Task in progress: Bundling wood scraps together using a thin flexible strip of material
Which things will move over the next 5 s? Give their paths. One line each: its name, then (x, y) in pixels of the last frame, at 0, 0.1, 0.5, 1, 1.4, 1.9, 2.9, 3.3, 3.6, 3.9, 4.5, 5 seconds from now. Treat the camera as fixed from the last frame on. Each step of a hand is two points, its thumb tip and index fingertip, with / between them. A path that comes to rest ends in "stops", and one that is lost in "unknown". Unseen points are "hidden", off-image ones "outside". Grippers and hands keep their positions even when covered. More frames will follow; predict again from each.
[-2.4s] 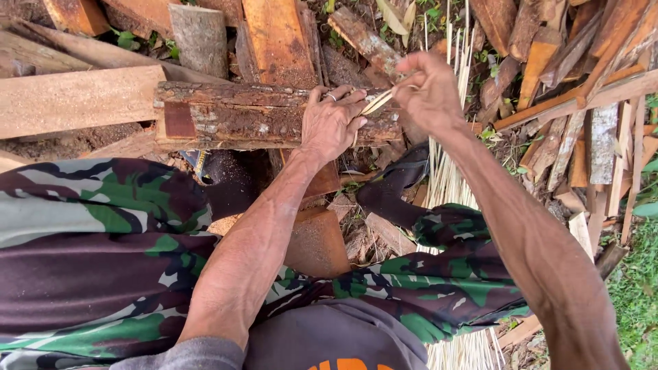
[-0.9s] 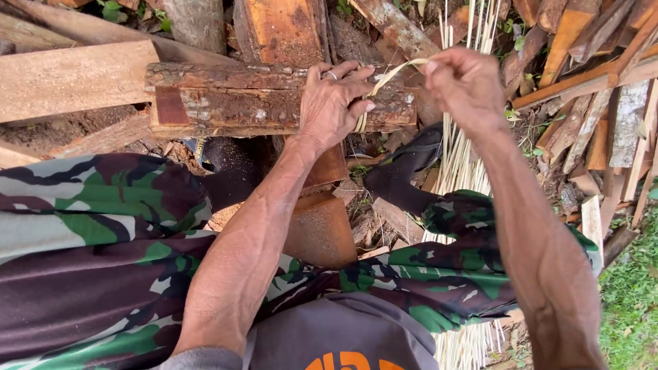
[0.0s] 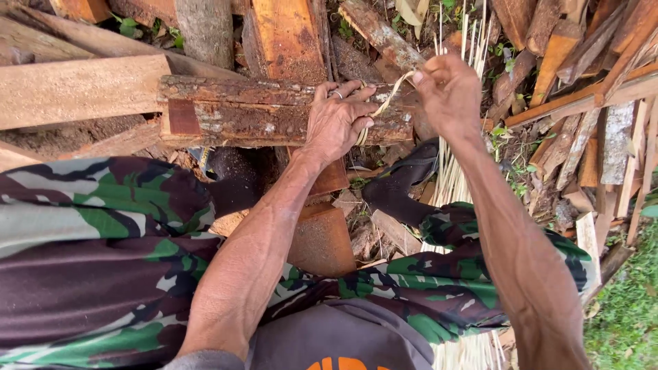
bundle of bark-covered wood scraps: (286, 111) (287, 106) (282, 111) (280, 106) (284, 107) (283, 113) (283, 115) (279, 112) (280, 113) (278, 109) (276, 104) (254, 104)
thin pale bamboo strip: (385, 105) (385, 105) (369, 132) (367, 91) (376, 113) (379, 137) (395, 119) (391, 119) (391, 120) (389, 118) (382, 127) (361, 133)
left hand: (369, 123)/(379, 108) (371, 124)/(379, 109) (371, 111)/(381, 98) (378, 112)/(367, 66) (374, 111)/(380, 100) (365, 118)/(381, 122) (368, 111)/(384, 106) (367, 113)/(381, 107) (368, 110)/(387, 103) (360, 107)/(385, 100) (369, 114)/(382, 115) (357, 110)/(372, 94)
right hand: (421, 79)/(417, 76) (429, 74)/(428, 77) (370, 175)/(373, 180) (392, 75)/(384, 69) (396, 132)/(396, 126) (376, 172)/(377, 173) (406, 142)/(414, 142) (388, 140)/(394, 142) (377, 147)/(376, 141) (370, 143)/(369, 151) (359, 146)/(360, 157) (381, 144)/(372, 140)

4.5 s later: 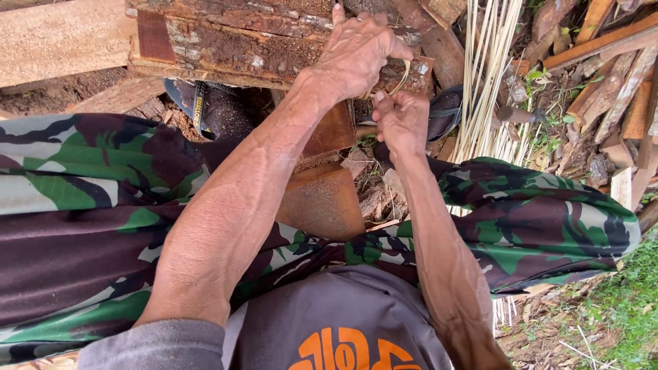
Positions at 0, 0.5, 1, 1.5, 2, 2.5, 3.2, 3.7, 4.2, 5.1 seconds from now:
bundle of bark-covered wood scraps: (280, 43) (253, 41) (272, 44) (312, 4) (305, 48) (298, 52) (302, 56) (302, 56) (302, 56) (284, 62)
thin pale bamboo strip: (405, 70) (381, 70) (364, 46) (291, 148) (221, 25) (207, 31) (210, 37) (210, 37) (210, 37) (200, 45)
thin pale bamboo strip: hidden hidden hidden hidden hidden (478, 100) (549, 25) outside (393, 11) (368, 38)
left hand: (390, 57)/(405, 58) (376, 50)/(395, 30) (195, 48)/(218, 67) outside (391, 12)/(356, 10) (377, 9)/(342, 26) outside outside outside outside
right hand: (377, 98)/(377, 110) (403, 90)/(393, 85) (234, 43)/outside (291, 45)/(359, 6) (316, 99)/(324, 81) (456, 150)/(465, 152) (544, 47)/(541, 42) (485, 101)/(487, 84) (448, 142)/(431, 139) outside

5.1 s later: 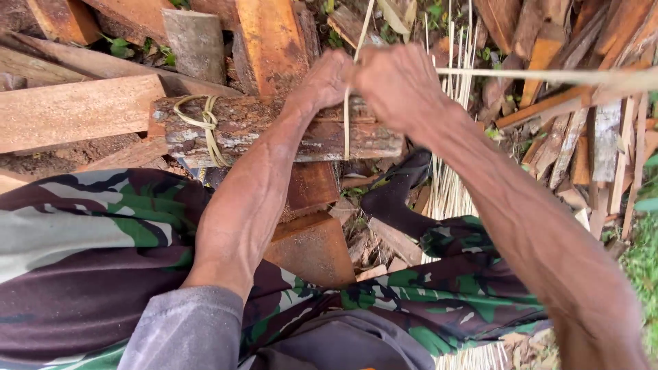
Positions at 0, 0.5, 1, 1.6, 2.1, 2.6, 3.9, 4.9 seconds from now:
bundle of bark-covered wood scraps: (278, 128) (278, 123) (277, 122) (281, 122) (290, 119) (316, 146) (267, 119) (250, 120)
thin pale bamboo strip: (208, 122) (207, 115) (209, 113) (215, 112) (213, 116) hidden (205, 112) (188, 141)
thin pale bamboo strip: (347, 108) (353, 108) (362, 102) (354, 122) (351, 128) (338, 148) (343, 113) (325, 98)
left hand: (356, 71)/(348, 72) (356, 104)/(349, 101) (357, 107)/(356, 97) (358, 107)/(351, 94) (360, 101)/(357, 99) (334, 119)/(337, 110) (341, 48)/(341, 46) (326, 54)/(322, 68)
right hand: (371, 68)/(379, 80) (378, 55)/(386, 64) (465, 51)/(458, 46) (353, 167)/(351, 176) (352, 212)/(346, 195) (348, 224)/(336, 213) (345, 168)/(331, 177) (309, 77)/(307, 82)

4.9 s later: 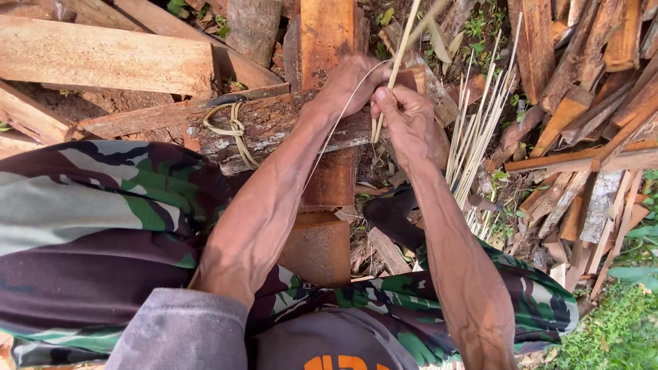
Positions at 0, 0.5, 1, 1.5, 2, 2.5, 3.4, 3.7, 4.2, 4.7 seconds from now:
thin pale bamboo strip: (235, 128) (234, 119) (238, 119) (240, 116) (244, 112) (242, 101) (247, 105) (245, 98) (253, 94) (243, 106)
thin pale bamboo strip: (379, 118) (376, 123) (400, 82) (391, 116) (388, 129) (393, 114) (391, 125) (381, 137) (397, 124) (384, 126)
left hand: (388, 75)/(379, 87) (388, 128)/(386, 93) (388, 124)/(399, 96) (377, 116)/(393, 110) (388, 122)/(395, 115) (393, 124)/(392, 112) (387, 124)/(394, 119) (389, 128)/(398, 123) (396, 127)/(391, 132) (389, 91)/(381, 108)
right hand: (376, 96)/(372, 100) (377, 93)/(376, 91) (377, 134)/(343, 114) (426, 115)/(399, 95) (396, 173)/(405, 182) (440, 89)/(441, 88) (446, 119)/(443, 117) (397, 151)/(401, 159) (446, 139)/(443, 144) (394, 114)/(392, 119)

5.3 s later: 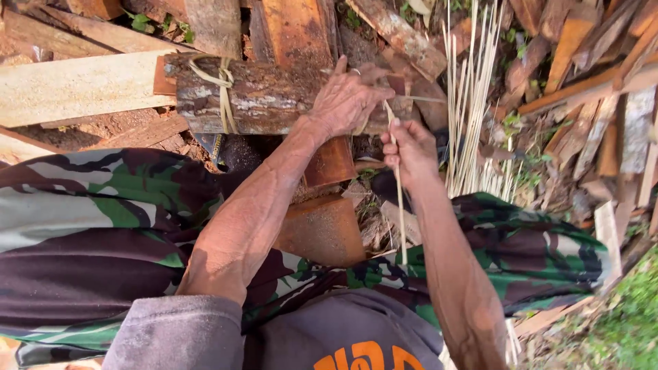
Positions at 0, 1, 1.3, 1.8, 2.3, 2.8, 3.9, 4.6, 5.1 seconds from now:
bundle of bark-covered wood scraps: (286, 97) (293, 102) (293, 99) (293, 101) (270, 128) (283, 122) (285, 94) (299, 101) (299, 101)
thin pale bamboo strip: (224, 80) (224, 88) (219, 83) (217, 85) (204, 124) (206, 102) (217, 66) (224, 69) (224, 69)
thin pale bamboo strip: (388, 109) (415, 113) (394, 111) (385, 121) (371, 140) (347, 150) (360, 110) (357, 121) (354, 109)
left hand: (372, 101)/(386, 100) (381, 108)/(381, 112) (376, 103)/(378, 107) (390, 109)/(377, 107) (376, 134)/(366, 133) (364, 128)/(363, 116) (331, 123)/(344, 94) (339, 156)/(337, 163) (313, 154)/(315, 149)
right hand: (393, 129)/(393, 128) (424, 134)/(425, 132) (374, 131)/(372, 129) (336, 126)/(368, 116) (335, 152)/(363, 137) (298, 190)/(297, 179) (386, 113)/(382, 110) (364, 134)/(360, 127) (328, 140)/(320, 139)

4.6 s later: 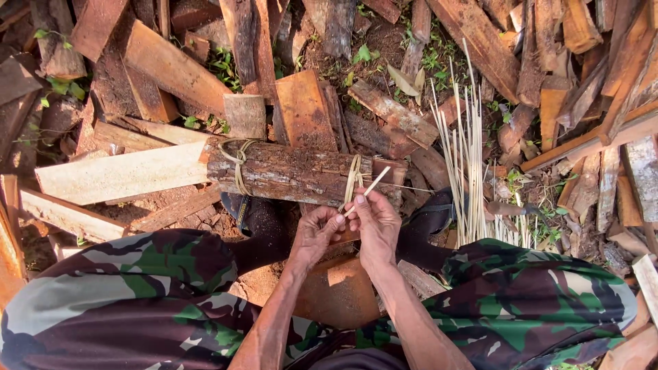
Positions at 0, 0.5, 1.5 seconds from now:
left hand: (343, 216)/(343, 222) (320, 216)/(322, 211) (336, 197)/(338, 201)
right hand: (360, 196)/(357, 190) (332, 202)/(326, 202) (380, 186)/(383, 178)

